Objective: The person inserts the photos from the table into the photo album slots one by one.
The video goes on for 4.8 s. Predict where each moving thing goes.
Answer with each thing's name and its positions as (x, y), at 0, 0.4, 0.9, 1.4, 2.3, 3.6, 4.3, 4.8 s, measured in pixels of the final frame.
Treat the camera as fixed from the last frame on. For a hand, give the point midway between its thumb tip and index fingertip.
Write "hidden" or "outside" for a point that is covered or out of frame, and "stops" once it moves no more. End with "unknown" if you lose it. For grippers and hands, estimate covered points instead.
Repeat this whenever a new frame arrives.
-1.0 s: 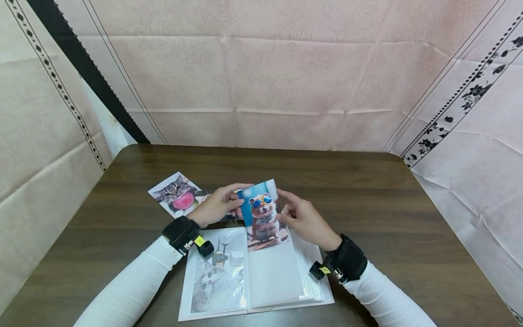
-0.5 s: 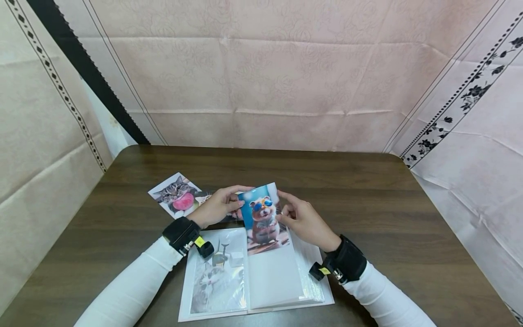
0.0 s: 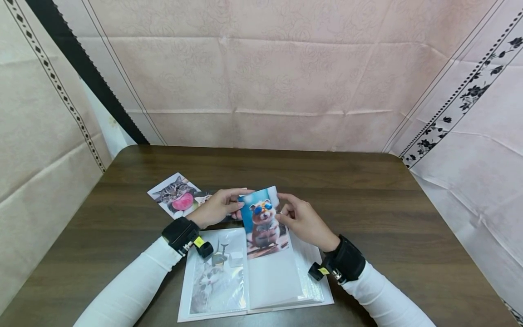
photo of hamster in sunglasses: (264, 223) (264, 224) (264, 226) (264, 229) (265, 234) (266, 244) (267, 250) (267, 255)
left hand: (246, 198) (246, 199) (246, 200) (248, 202) (249, 205) (251, 213) (252, 217) (253, 219)

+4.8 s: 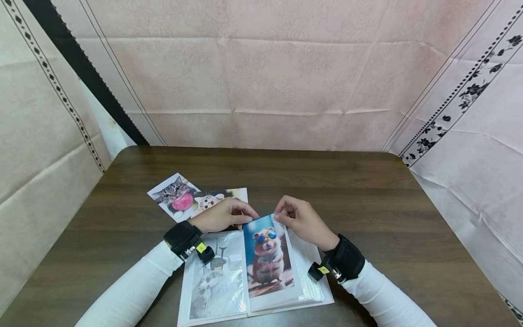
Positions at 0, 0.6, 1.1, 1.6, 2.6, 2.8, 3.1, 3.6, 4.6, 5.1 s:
photo of hamster in sunglasses: (267, 254) (267, 256) (271, 259) (270, 259) (260, 259) (256, 259) (249, 260) hidden hidden hidden
left hand: (252, 219) (253, 218) (255, 219) (256, 218) (252, 217) (250, 215) (245, 216) (235, 213) (223, 229) (221, 233)

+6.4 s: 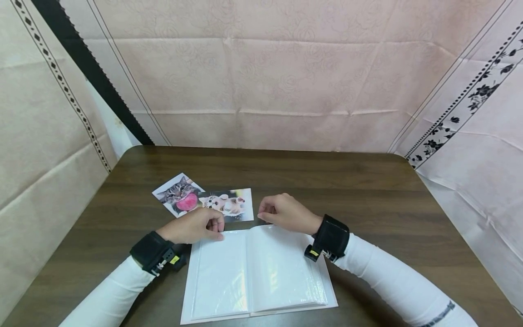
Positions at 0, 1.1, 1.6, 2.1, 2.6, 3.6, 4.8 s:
photo of white kitten with raised paws: (226, 205) (226, 205) (226, 205) (224, 206) (224, 204) (230, 200) (233, 189)
right hand: (258, 218) (231, 205) (223, 201) (217, 198) (218, 199) (227, 187) (243, 182)

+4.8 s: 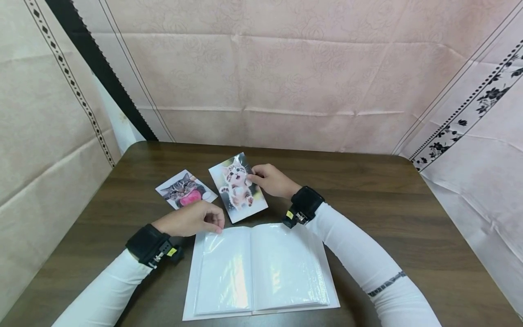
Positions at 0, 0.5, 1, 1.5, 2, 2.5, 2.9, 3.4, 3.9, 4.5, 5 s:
photo of white kitten with raised paws: (238, 187) (238, 186) (238, 189) (237, 193) (232, 196) (230, 196) (228, 197) (226, 198) (226, 200) (227, 198) (228, 196)
left hand: (221, 231) (223, 231) (219, 233) (216, 230) (213, 228) (212, 228) (211, 226) stops
right hand: (247, 180) (250, 182) (250, 184) (249, 188) (246, 191) (243, 192) (242, 194) stops

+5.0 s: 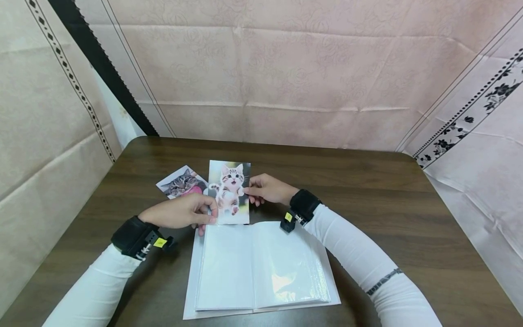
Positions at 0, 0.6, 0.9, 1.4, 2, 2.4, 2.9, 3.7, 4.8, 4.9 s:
right hand: (244, 194) (245, 199) (245, 197) (245, 200) (242, 199) (242, 199) (243, 199) (242, 198) (238, 172) (236, 172)

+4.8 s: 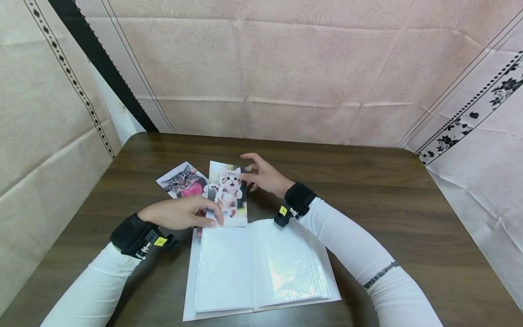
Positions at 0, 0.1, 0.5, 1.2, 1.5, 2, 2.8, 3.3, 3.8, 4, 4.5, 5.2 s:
photo of white kitten with raised paws: (226, 194) (227, 194) (228, 194) (230, 195) (227, 200) (227, 198) (229, 201) (230, 203) (229, 209) (228, 210) (227, 215) (227, 224)
right hand: (238, 169) (236, 169) (233, 169) (234, 170) (229, 173) (228, 173) (229, 177) (231, 180) (228, 184) (227, 186) (227, 189) (224, 198)

